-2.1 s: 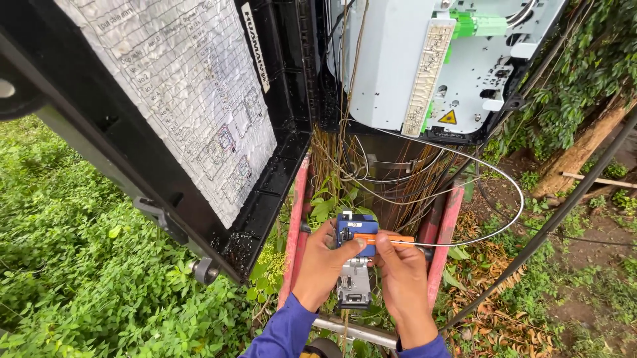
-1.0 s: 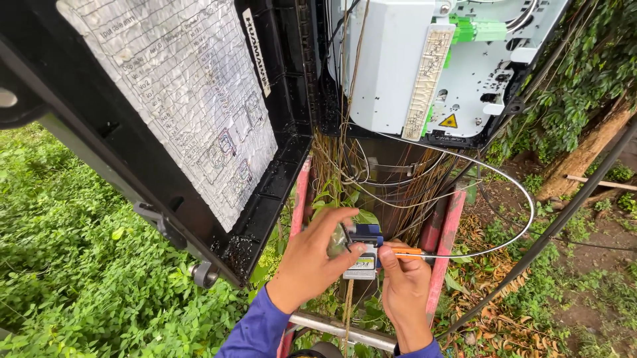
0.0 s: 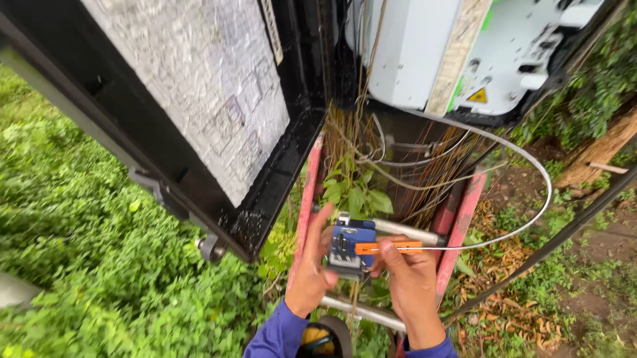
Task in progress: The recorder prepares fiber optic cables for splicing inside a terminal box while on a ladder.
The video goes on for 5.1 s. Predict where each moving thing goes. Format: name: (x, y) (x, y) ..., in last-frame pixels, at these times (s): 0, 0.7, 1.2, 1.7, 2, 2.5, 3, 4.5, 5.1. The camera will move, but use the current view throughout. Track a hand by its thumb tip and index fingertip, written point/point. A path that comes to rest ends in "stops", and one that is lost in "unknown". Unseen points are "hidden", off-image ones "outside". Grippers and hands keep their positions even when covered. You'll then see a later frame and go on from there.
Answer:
blue fiber cleaver: (350, 249) (333, 356) outside outside hidden hidden hidden hidden hidden
orange fiber holder: (388, 248) (408, 271) (409, 270) (377, 267) stops
gray fiber drop cable: (538, 166) (436, 173) (425, 171) (390, 168) stops
green fiber connector in plastic packet: hidden hidden (301, 324) (303, 345) (370, 344) hidden hidden outside hidden
left hand: (339, 280)/(327, 210) (336, 357)/(328, 333) (319, 330)/(316, 328) (308, 355)/(306, 347) (373, 357)/(368, 339) (363, 356)/(354, 347) (334, 353)/(325, 351) (313, 357)/outside (289, 296)/(284, 295)
right hand: (389, 244)/(383, 244) (405, 289)/(406, 283) (394, 295)/(395, 287) outside/(358, 350) outside/(369, 350) outside/(362, 351) outside outside/(367, 343) (440, 260)/(481, 248)

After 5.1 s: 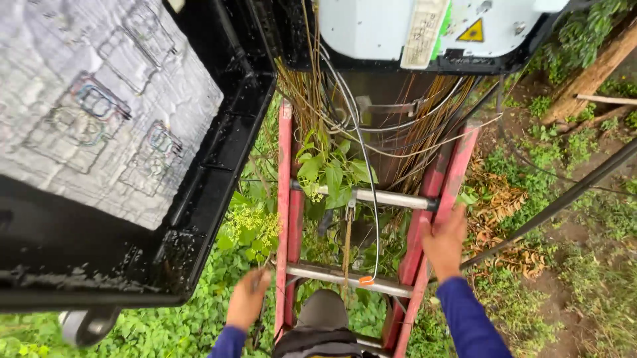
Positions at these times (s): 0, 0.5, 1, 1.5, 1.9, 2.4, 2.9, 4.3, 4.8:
green fiber connector in plastic packet: hidden hidden (290, 272) (316, 284) (321, 277) (318, 296) (315, 308) (328, 328) (330, 333)
left hand: (270, 274)/(265, 273) (282, 203)/(274, 201) (288, 260)/(297, 238) (304, 274)/(299, 259) (313, 282)/(308, 270) (303, 294)/(308, 282) (307, 306)/(317, 298) (324, 323)/(326, 317) (332, 331)/(331, 325)
right hand: (423, 222)/(466, 205) (427, 220)/(461, 202) (434, 219)/(459, 205) (324, 303)/(331, 284) (337, 300)/(343, 277) (331, 310)/(336, 294) (328, 320)/(338, 305) (343, 349)/(358, 351) (342, 349)/(354, 354)

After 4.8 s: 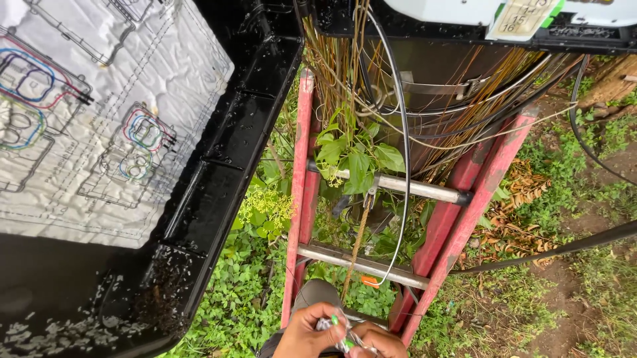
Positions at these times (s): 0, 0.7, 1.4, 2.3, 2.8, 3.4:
orange fiber holder: (370, 281) (313, 287) outside hidden hidden hidden
gray fiber drop cable: (406, 139) (454, 133) (505, 157) (507, 135) (479, 141) (472, 141)
left hand: (344, 331)/(343, 324) (333, 310)/(340, 301) outside (324, 304)/(320, 294) (324, 259)/(320, 254) (307, 209)/(315, 209)
right hand: (352, 349)/(365, 354) (342, 280)/(343, 269) (390, 313)/(389, 305) (367, 311)/(361, 303) (332, 264)/(329, 252) (355, 240)/(347, 236)

